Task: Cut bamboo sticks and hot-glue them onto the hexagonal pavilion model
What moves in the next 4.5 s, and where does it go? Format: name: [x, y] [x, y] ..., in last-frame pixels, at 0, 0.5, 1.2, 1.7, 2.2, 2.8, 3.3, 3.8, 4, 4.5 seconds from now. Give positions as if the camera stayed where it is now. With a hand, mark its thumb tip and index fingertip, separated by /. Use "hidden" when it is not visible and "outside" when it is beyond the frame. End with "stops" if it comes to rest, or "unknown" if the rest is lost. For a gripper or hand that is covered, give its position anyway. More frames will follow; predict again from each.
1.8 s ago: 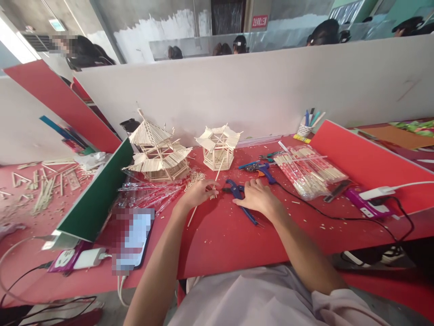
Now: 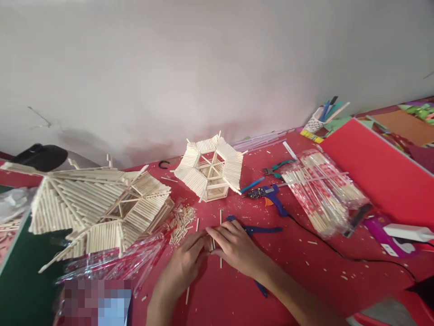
blue hot glue gun: [270, 193] [270, 193] [270, 193] [270, 193] [270, 193] [269, 193] [279, 187] [282, 193] [282, 196] [253, 178]
short bamboo piece: hidden hidden hidden hidden hidden [198, 229] [207, 226] [206, 227] [204, 224] [205, 192]
left hand: [201, 247]/[214, 236] [202, 248]/[215, 236] [204, 251]/[209, 230] [204, 251]/[208, 231] [205, 250]/[207, 229] [195, 238]/[201, 229] [201, 240]/[211, 229] [196, 247]/[211, 233] [196, 242]/[210, 234] [198, 199]/[200, 197]
right hand: [211, 251]/[204, 229] [211, 250]/[205, 228] [214, 252]/[206, 230] [213, 251]/[205, 230] [212, 253]/[204, 231] [272, 200]/[279, 199] [286, 198]/[282, 199] [287, 215]/[281, 207] [280, 208]/[267, 207] [247, 186]/[254, 188]

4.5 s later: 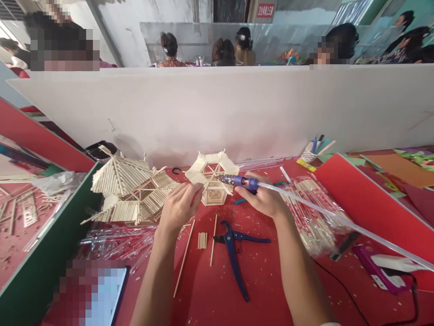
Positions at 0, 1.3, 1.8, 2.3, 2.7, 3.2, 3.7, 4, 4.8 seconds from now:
blue hot glue gun: [243, 183] [238, 185] stops
left hand: [199, 190]/[201, 189] [192, 195]/[200, 190] [200, 198]/[204, 196] [202, 199]/[206, 197] [201, 199]/[207, 197] [203, 201]/[209, 200] [205, 199]/[212, 195] [204, 199]/[212, 195] [206, 196]/[210, 189]
right hand: [236, 186]/[243, 190] [230, 187]/[239, 191] [230, 192]/[238, 196] [230, 192]/[238, 196] [230, 192]/[237, 196] [232, 190]/[243, 194] [230, 190]/[238, 194] [228, 191]/[232, 191] [229, 191]/[233, 192]

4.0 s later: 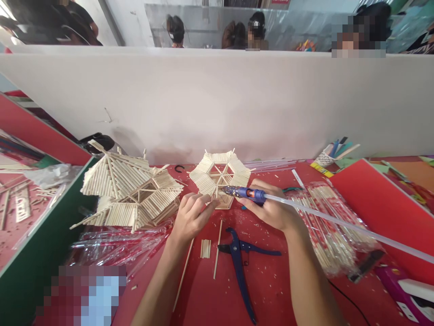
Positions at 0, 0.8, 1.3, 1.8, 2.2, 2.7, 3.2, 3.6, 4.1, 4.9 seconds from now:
blue hot glue gun: [247, 194] [248, 194] [248, 194] [247, 194] [250, 196] [256, 195] [254, 194] [257, 192] [258, 191] [249, 191]
short bamboo piece: hidden hidden hidden hidden hidden hidden hidden [208, 248] [219, 188] [211, 187]
left hand: [210, 205]/[219, 202] [212, 201]/[218, 195] [213, 203]/[216, 191] [214, 202]/[214, 188] [213, 202]/[212, 187] [203, 253]/[212, 239] [204, 258]/[207, 245] [205, 250]/[217, 239] [219, 192]/[228, 178] [197, 194]/[211, 189]
right hand: [239, 199]/[243, 198] [240, 199]/[244, 199] [241, 198]/[248, 201] [241, 200]/[248, 203] [244, 199]/[253, 205] [250, 200]/[253, 201] [250, 201]/[249, 198] [251, 199]/[249, 196] [250, 196]/[255, 195] [240, 195]/[247, 199]

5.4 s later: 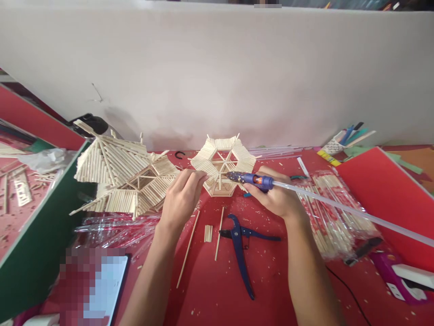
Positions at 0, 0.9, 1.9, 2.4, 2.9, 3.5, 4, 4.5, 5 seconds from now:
short bamboo piece: [207, 177] [213, 180] [220, 183] [221, 181] stops
left hand: [203, 178]/[207, 176] [207, 182]/[212, 182] [212, 190]/[220, 194] [217, 190]/[221, 193] [212, 189]/[224, 186] [215, 188]/[223, 185] [218, 189]/[222, 180] stops

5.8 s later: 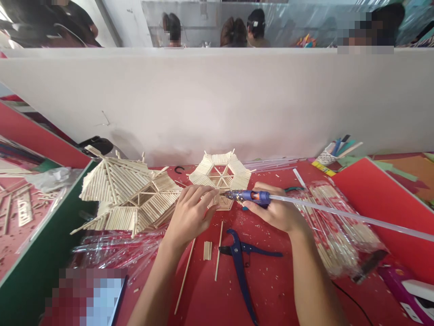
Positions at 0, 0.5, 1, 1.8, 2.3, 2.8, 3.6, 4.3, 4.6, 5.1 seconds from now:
blue hot glue gun: [250, 197] [250, 197] [256, 200] [270, 202] [266, 199] [268, 197] [262, 193] [254, 193] stops
left hand: [215, 203]/[219, 193] [215, 203]/[220, 196] [204, 203]/[215, 193] [216, 265]/[219, 243] [211, 263]/[214, 244] [202, 247]/[208, 235] [204, 248]/[211, 240] [202, 244]/[210, 234] [203, 247]/[210, 237] [201, 245]/[209, 233]
right hand: [243, 201]/[258, 205] [242, 200]/[258, 204] [250, 205]/[264, 209] [262, 211]/[256, 201] [257, 207]/[253, 200] [257, 204]/[253, 198] [253, 200]/[250, 194] [245, 197]/[258, 200] stops

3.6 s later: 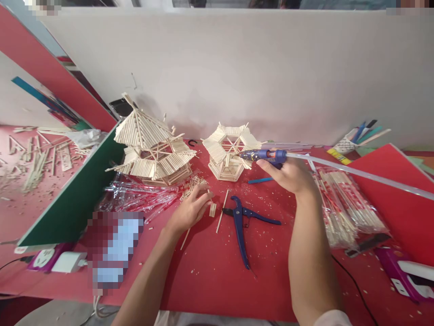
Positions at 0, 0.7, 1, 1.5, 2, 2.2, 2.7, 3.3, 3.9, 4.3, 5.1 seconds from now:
blue hot glue gun: [267, 156] [260, 155] [261, 155] [262, 155] [264, 155] [260, 159] stops
short bamboo piece: [210, 192] [209, 188] [209, 188] [208, 186] [209, 183] [207, 184] [209, 185] [227, 154] [232, 160] stops
left hand: [208, 202]/[214, 197] [207, 199]/[214, 191] [208, 200]/[214, 193] [206, 198]/[213, 189] [203, 197]/[212, 187] [204, 196]/[211, 186] [203, 199]/[212, 195] [213, 162]/[229, 156] [226, 168]/[236, 167] [224, 167]/[234, 167] [226, 166]/[230, 165]
right hand: [258, 160]/[256, 158] [251, 158]/[263, 164] stops

